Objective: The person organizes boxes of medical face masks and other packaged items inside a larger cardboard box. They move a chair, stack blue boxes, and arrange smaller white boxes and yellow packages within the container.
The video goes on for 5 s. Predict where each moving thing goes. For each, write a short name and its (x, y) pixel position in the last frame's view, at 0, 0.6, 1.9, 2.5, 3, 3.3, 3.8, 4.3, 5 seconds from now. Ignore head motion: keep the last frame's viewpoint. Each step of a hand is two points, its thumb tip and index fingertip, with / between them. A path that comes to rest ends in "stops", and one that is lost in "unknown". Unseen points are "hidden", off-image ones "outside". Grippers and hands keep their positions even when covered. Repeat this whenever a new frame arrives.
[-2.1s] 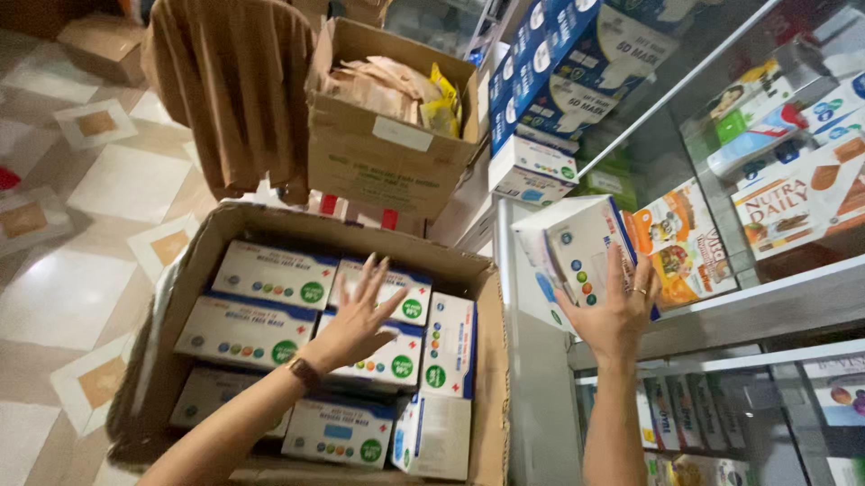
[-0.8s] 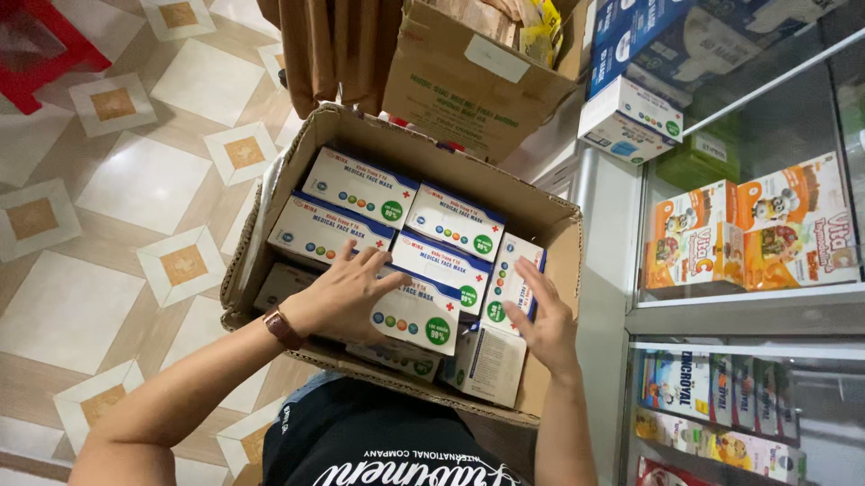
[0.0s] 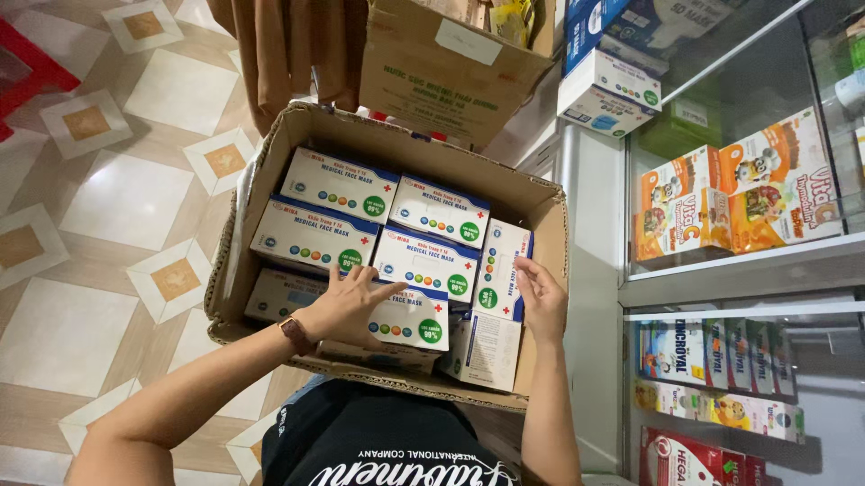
white medical face mask box: (399, 319) (398, 320) (424, 330) (416, 334) stops
white medical face mask box: (610, 94) (610, 94) (610, 94) (610, 94) (610, 94) (622, 76) (615, 124) (613, 154) (585, 159)
left hand: (378, 353)/(405, 286) (377, 357)/(405, 289) (400, 372)/(432, 314) (487, 303)/(495, 252) (491, 287)/(497, 245) (491, 293)/(494, 251) (495, 298)/(498, 249) (484, 294)/(488, 243) (398, 266)/(402, 222)
right hand: (520, 273)/(519, 260) (521, 274)/(520, 261) (522, 287)/(524, 271) (585, 205)/(588, 194) (605, 112)/(623, 75) (608, 106)/(620, 89) (588, 139)/(598, 129) (600, 166)/(631, 122) (578, 205)/(660, 147)

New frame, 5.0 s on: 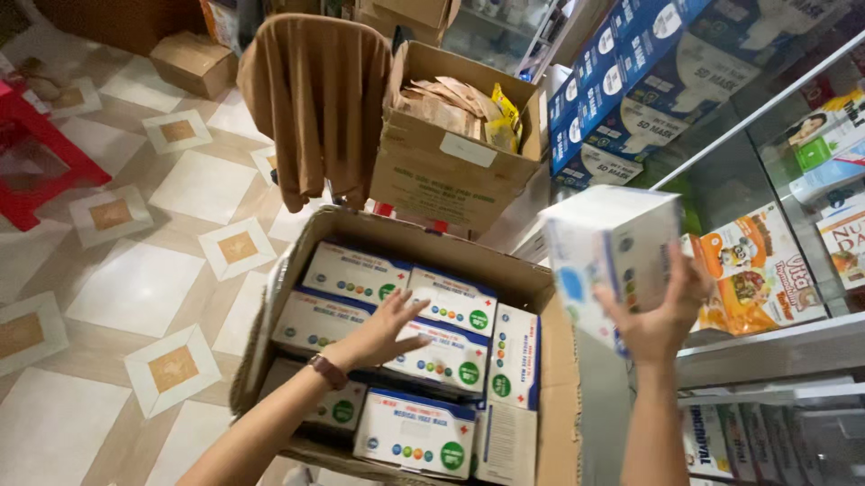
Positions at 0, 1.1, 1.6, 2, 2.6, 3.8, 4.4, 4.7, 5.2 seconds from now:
white medical face mask box: (615, 263) (196, 346) (212, 342) (214, 363) (263, 382) stops
left hand: (427, 345)/(430, 301) (259, 321)/(278, 290) (256, 319)/(275, 293) (258, 315)/(275, 291) (272, 303)/(286, 277) (311, 364)/(303, 331) (311, 351)/(295, 312) (310, 332)/(303, 291) (329, 274)/(322, 242)
right hand: (601, 293)/(675, 247) (333, 416)/(344, 336) (340, 404)/(325, 339) (294, 417)/(282, 361) (345, 381)/(338, 342) (462, 428)/(463, 422) (431, 424)/(456, 408) (436, 402)/(460, 394) (465, 339)/(471, 328)

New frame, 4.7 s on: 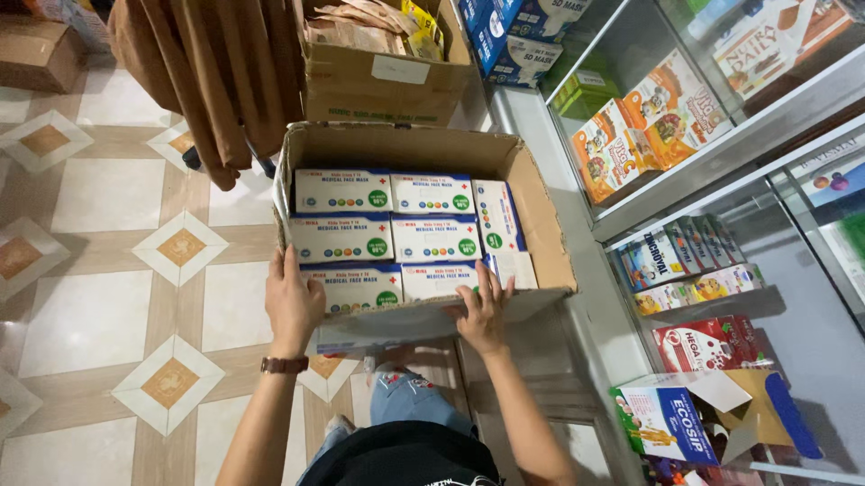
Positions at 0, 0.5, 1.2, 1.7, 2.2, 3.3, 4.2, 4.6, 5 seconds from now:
left hand: (309, 282)/(289, 246) (306, 225)/(287, 196) (298, 190)/(279, 170) (300, 195)/(277, 165) (299, 204)/(276, 171) (333, 215)/(307, 178) (186, 224)/(175, 196) (173, 172)/(169, 148) (181, 59)/(152, 1)
right hand: (443, 304)/(460, 292) (448, 249)/(452, 235) (435, 215)/(443, 197) (437, 229)/(440, 212) (431, 237)/(442, 218) (421, 238)/(422, 213) (175, 111)/(171, 97) outside outside

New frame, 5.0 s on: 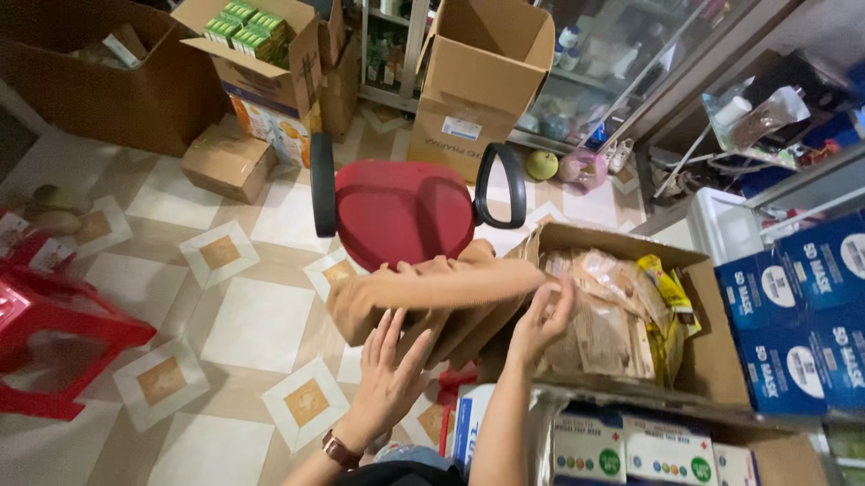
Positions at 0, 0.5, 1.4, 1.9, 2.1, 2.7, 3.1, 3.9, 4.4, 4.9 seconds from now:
red office chair draped with brown cloth: (422, 263) (422, 263) (417, 270) (395, 309) (371, 329) (261, 444) outside outside outside hidden
left hand: (425, 372)/(425, 329) (424, 316)/(421, 283) (382, 327)/(389, 314) (356, 376)/(364, 357) (324, 414)/(333, 389) outside outside outside outside/(280, 480) unknown
right hand: (546, 287)/(564, 277) (515, 281)/(515, 273) (481, 310)/(486, 300) (466, 332)/(469, 322) (438, 354)/(440, 342) outside outside (261, 436)/(246, 426) (458, 324)/(448, 311) (641, 294)/(638, 281)

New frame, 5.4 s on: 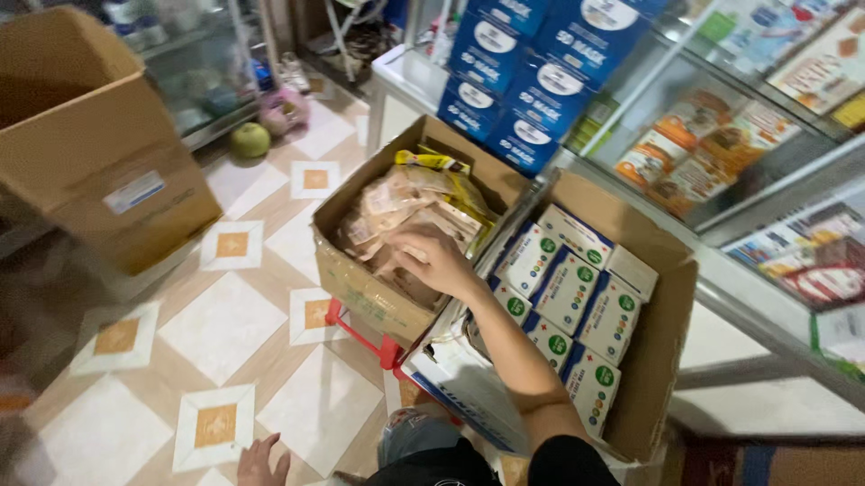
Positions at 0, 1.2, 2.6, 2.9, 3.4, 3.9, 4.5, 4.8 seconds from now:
blue 5D mask carton with white flaps: hidden outside outside (653, 156) (578, 290) (576, 297) (584, 292) (573, 282)
left hand: (297, 439)/(282, 415) (437, 194)/(449, 187) (584, 11)/(607, 8) (565, 166)/(579, 163) (532, 283)/(542, 268) (547, 324)/(544, 286) (545, 303)/(541, 277) (513, 278)/(512, 285)
right hand: (396, 256)/(389, 244) (554, 146)/(575, 129) (662, 89)/(688, 71) (631, 246)/(681, 237) (572, 355)/(596, 354) (574, 356)/(598, 355) (581, 346)/(612, 320) (588, 341)/(622, 306)

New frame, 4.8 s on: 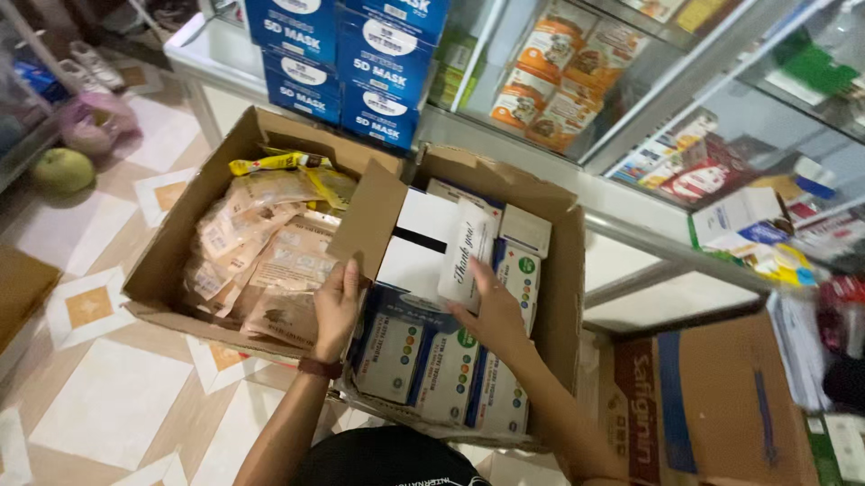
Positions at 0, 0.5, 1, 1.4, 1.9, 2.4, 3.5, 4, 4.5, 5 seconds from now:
blue 5D mask carton with white flaps: (422, 250) (435, 249) (441, 249) (441, 247) (426, 257) (439, 255) (506, 217) (418, 171) (366, 199) (348, 200)
left hand: (358, 266)/(363, 271) (347, 267)/(353, 277) (376, 265)/(368, 263) (466, 269)/(454, 239) (419, 349)/(414, 335) (412, 344)/(404, 324) (278, 364)/(281, 333) (174, 376)/(174, 345) (149, 308)/(162, 285) (198, 141)/(207, 94)
right hand: (452, 305)/(477, 257) (522, 296)/(521, 268) (502, 299)/(491, 293) (498, 272)/(520, 221) (466, 251)/(456, 205) (513, 197)/(505, 201) (564, 233)/(564, 249) (448, 229)/(461, 230) (384, 251)/(400, 252) (367, 245)/(386, 260)

